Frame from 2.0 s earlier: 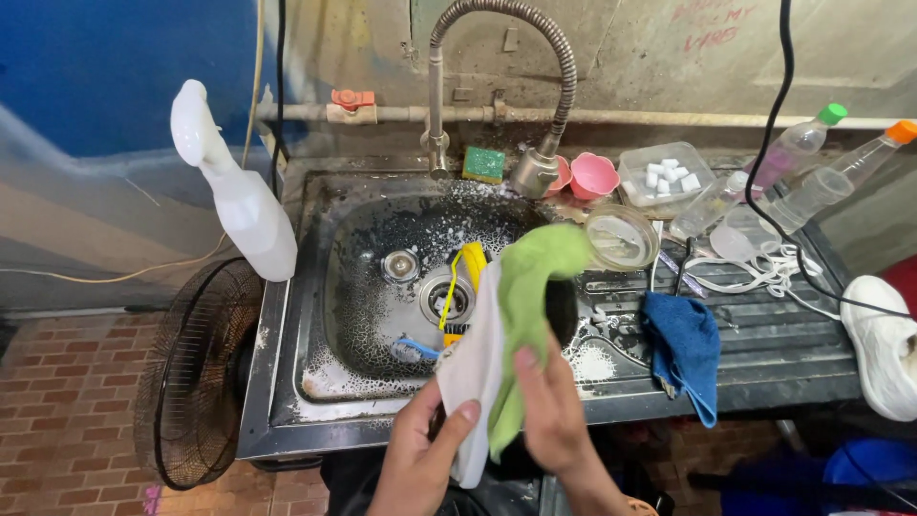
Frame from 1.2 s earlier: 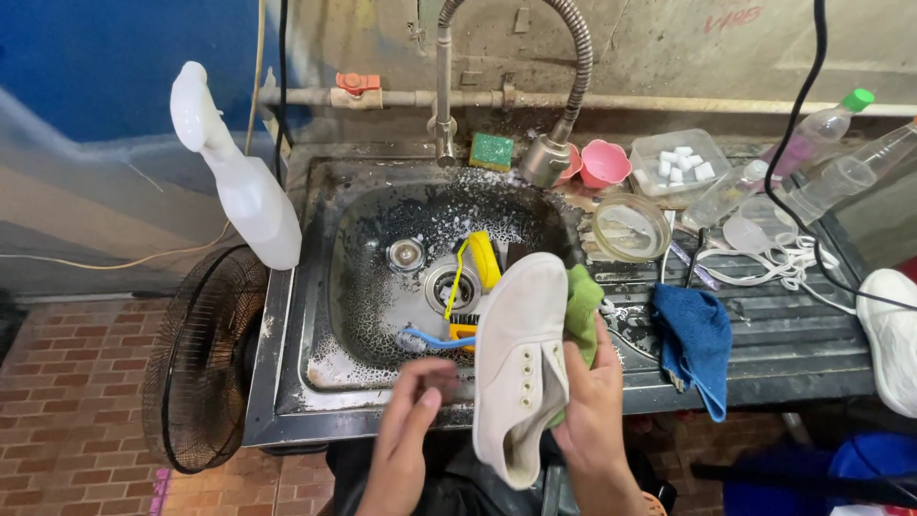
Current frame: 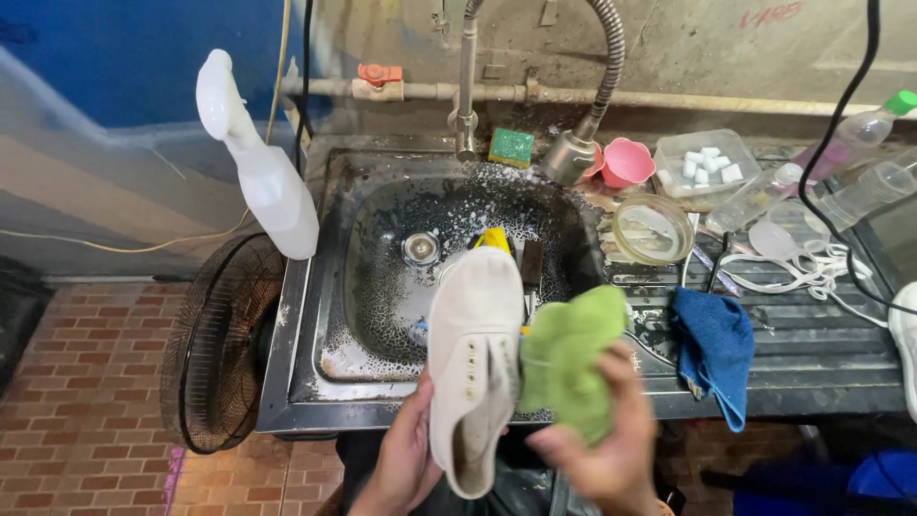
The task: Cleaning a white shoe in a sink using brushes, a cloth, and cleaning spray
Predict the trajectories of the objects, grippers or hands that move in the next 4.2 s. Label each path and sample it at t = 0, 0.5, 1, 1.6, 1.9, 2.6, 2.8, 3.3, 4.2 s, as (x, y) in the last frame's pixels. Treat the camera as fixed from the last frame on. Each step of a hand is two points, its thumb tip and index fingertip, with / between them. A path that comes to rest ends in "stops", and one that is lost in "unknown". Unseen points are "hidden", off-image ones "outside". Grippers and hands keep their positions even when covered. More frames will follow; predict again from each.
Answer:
white canvas shoe: (474, 365) (480, 347) (482, 382) (423, 321) (406, 320) (406, 319) (375, 310) (356, 293) (399, 349)
green cloth: (573, 358) (544, 384) (575, 389) (459, 448) (547, 433) (584, 427) (551, 453) (600, 419) (837, 354)
left hand: (432, 383)/(462, 346) (458, 393)/(452, 334) (464, 425)/(477, 372) (393, 386)/(412, 332) (370, 367)/(403, 350) (383, 380)/(405, 314) (356, 374)/(378, 297) (338, 347)/(382, 288) (380, 393)/(371, 384)
right hand: (539, 439)/(593, 360) (518, 391)/(526, 371) (533, 379)/(558, 353) (452, 465)/(451, 410) (549, 468)/(551, 398) (515, 454)/(493, 412) (572, 499)/(548, 422) (546, 441)/(529, 397) (819, 346)/(902, 317)

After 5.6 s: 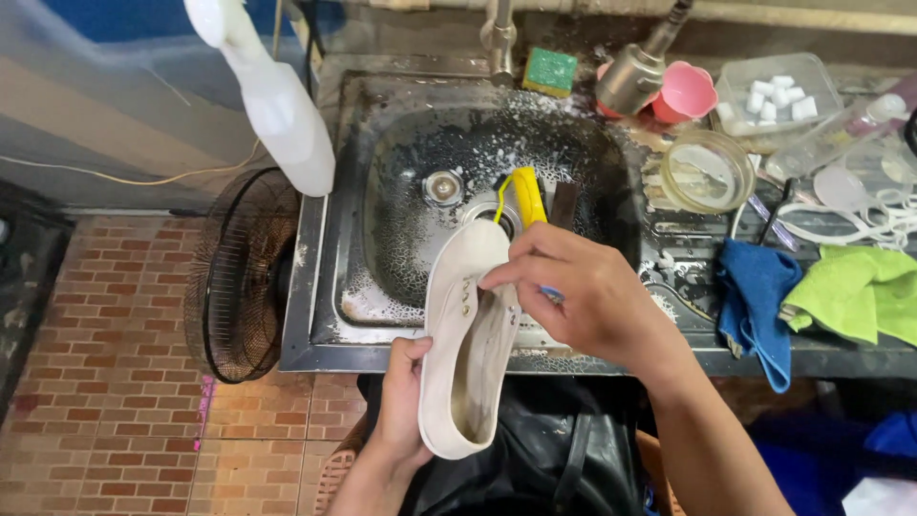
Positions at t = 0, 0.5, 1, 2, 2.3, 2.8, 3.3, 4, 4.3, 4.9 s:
white canvas shoe: (468, 337) (377, 348) (326, 338) (463, 234) (453, 206) (448, 188) (423, 174) (396, 198) (312, 257) (324, 343)
white spray bottle: (275, 100) (275, 100) (328, 113) (565, 254) (592, 292) (568, 346) (559, 386) (559, 406) (517, 359) (283, 75)
left hand: (428, 339)/(473, 320) (340, 360)/(383, 342) (279, 347)/(354, 310) (426, 223)/(475, 181) (421, 226)/(444, 202) (414, 222)/(472, 177) (377, 225)/(417, 151) (357, 246)/(392, 185) (277, 290)/(328, 232) (291, 375)/(321, 328)
right hand: (519, 278)/(484, 284) (317, 156)/(343, 72) (277, 32)/outside (550, 275)/(575, 252) (580, 308)/(595, 289) (554, 387)/(574, 339) (534, 427)/(556, 398) (508, 432)/(521, 369) (460, 357)/(466, 317) outside

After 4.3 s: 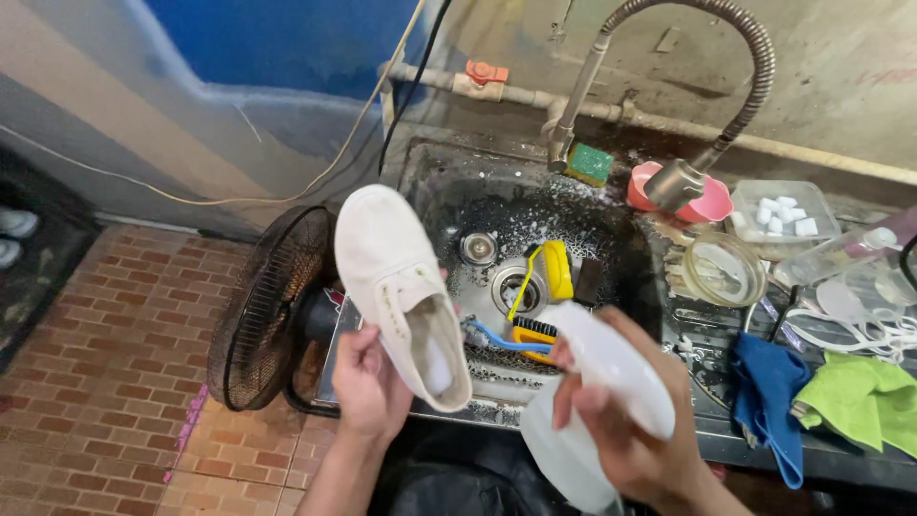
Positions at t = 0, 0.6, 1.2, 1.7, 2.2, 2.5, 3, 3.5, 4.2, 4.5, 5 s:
white canvas shoe: (400, 294) (371, 377) (391, 349) (439, 288) (492, 215) (494, 215) (500, 216) (500, 215) (562, 158) (520, 190) (506, 207)
white spray bottle: (587, 409) (385, 139) (373, 129) stops
blue long-handled brush: (504, 341) (504, 341) (504, 341) (509, 339) (568, 244) (532, 205) (648, 273) (642, 276) (666, 319) (816, 300) (554, 297)
left hand: (367, 319)/(415, 275) (338, 403)/(367, 363) (366, 371)/(397, 330) (413, 308)/(450, 273) (462, 228)/(512, 202) (460, 231)/(509, 207) (471, 229)/(509, 201) (471, 232)/(516, 204) (533, 173)/(577, 163) (495, 200)/(543, 181) (478, 203)/(516, 194)
right hand: (583, 390)/(558, 363) (356, 73)/(380, 54) (345, 116)/(399, 43) (530, 349)/(519, 324) (589, 259)/(594, 210) (541, 220)/(552, 154) (671, 300)/(662, 308) (675, 298)/(665, 284) (701, 351)/(696, 331) (841, 350)/(852, 342) (574, 323)/(571, 314)

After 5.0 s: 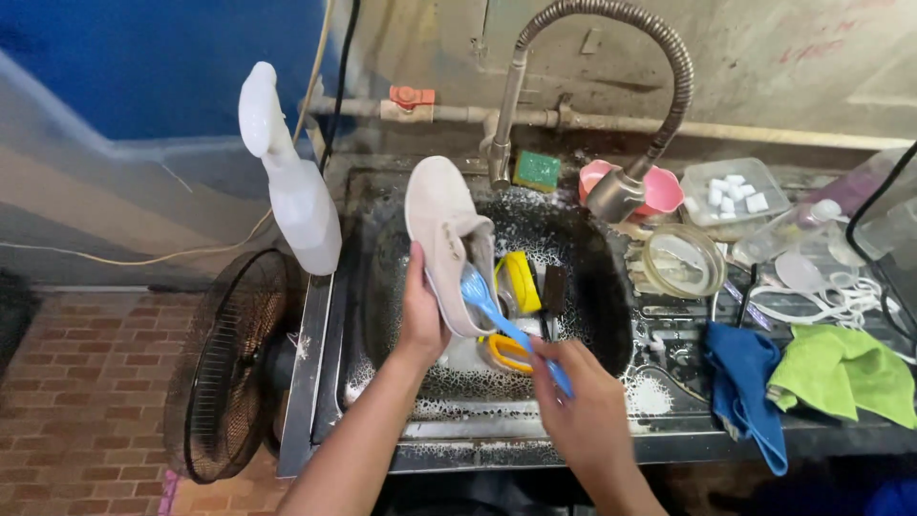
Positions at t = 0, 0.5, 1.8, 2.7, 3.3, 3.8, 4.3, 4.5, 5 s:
white canvas shoe: (449, 244) (460, 244) (474, 253) (474, 256) (468, 249) (469, 251) (462, 248) (466, 259) (437, 238)
blue long-handled brush: (513, 330) (505, 287) (518, 311) (535, 320) (536, 327) (529, 324) (515, 331) (512, 353) (489, 318)
left hand: (416, 247)/(458, 227) (422, 247)/(466, 232) (439, 254)/(494, 250) (441, 258)/(496, 253) (430, 255)/(468, 241) (440, 254)/(475, 240) (433, 262)/(471, 241) (441, 270)/(478, 252) (415, 239)/(421, 222)
right hand: (533, 364)/(530, 353) (513, 321)/(511, 309) (503, 321)/(502, 320) (516, 305)/(509, 297) (521, 332)/(519, 326) (502, 306)/(498, 300) (506, 307)/(487, 295) (508, 324)/(488, 317) (501, 350)/(495, 339)

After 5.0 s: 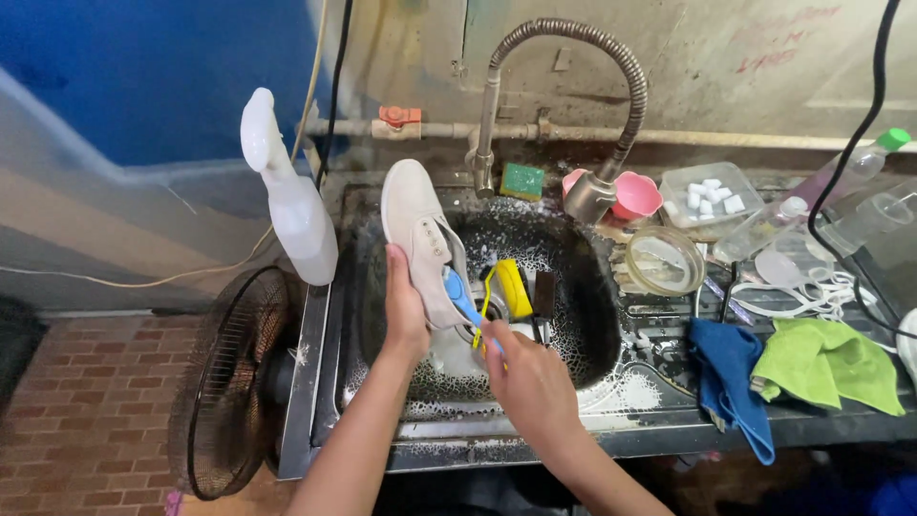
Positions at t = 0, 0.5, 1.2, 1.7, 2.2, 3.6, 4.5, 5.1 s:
white canvas shoe: (423, 241) (442, 250) (434, 249) (437, 271) (419, 255) (444, 249) (434, 243) (412, 248)
blue long-handled brush: (471, 311) (496, 348) (466, 312) (458, 270) (460, 277) (497, 341) (466, 290) (451, 321)
left hand: (401, 240)/(408, 227) (405, 251)/(431, 223) (408, 254)/(445, 243) (413, 259)/(454, 257) (396, 255)/(433, 246) (400, 253)/(430, 225) (399, 251)/(446, 239) (367, 244)/(426, 216)
right hand: (486, 344)/(481, 335) (521, 356)/(514, 353) (470, 327)/(465, 323) (464, 269)/(467, 247) (451, 301)/(472, 254) (541, 346)/(539, 350) (473, 318)/(470, 301) (469, 337)/(468, 348)

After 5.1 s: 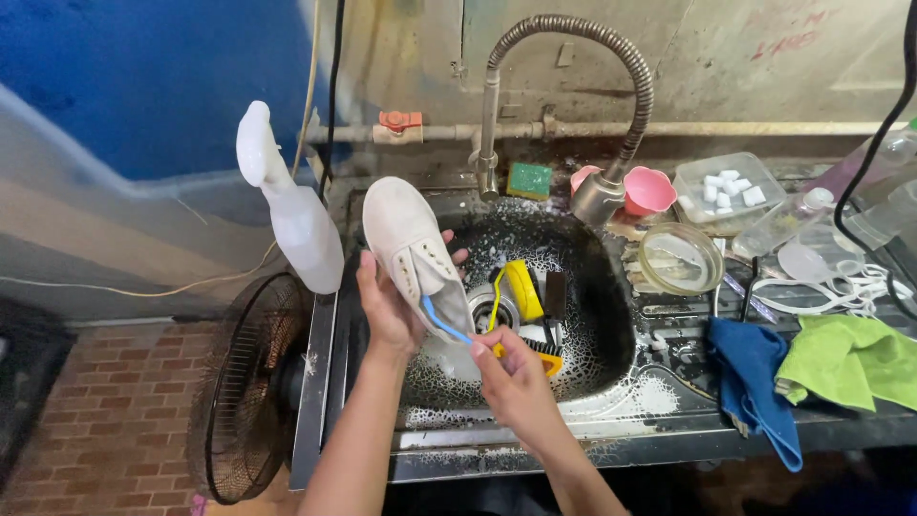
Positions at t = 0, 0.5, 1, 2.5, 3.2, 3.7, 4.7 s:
white canvas shoe: (414, 258) (414, 274) (418, 271) (429, 270) (428, 265) (446, 275) (417, 260)
blue long-handled brush: (456, 333) (461, 354) (466, 358) (463, 336) (471, 309) (470, 315) (466, 326)
left hand: (367, 255)/(427, 224) (406, 272)/(450, 261) (411, 269)/(452, 260) (375, 265)/(449, 253) (387, 260)/(436, 242) (426, 253)/(453, 241) (373, 267)/(427, 238)
right hand: (475, 349)/(473, 360) (475, 362)/(473, 368) (481, 370)/(480, 376) (468, 357)/(467, 338) (491, 350)/(486, 336) (491, 315)/(483, 291) (479, 354)/(477, 347)

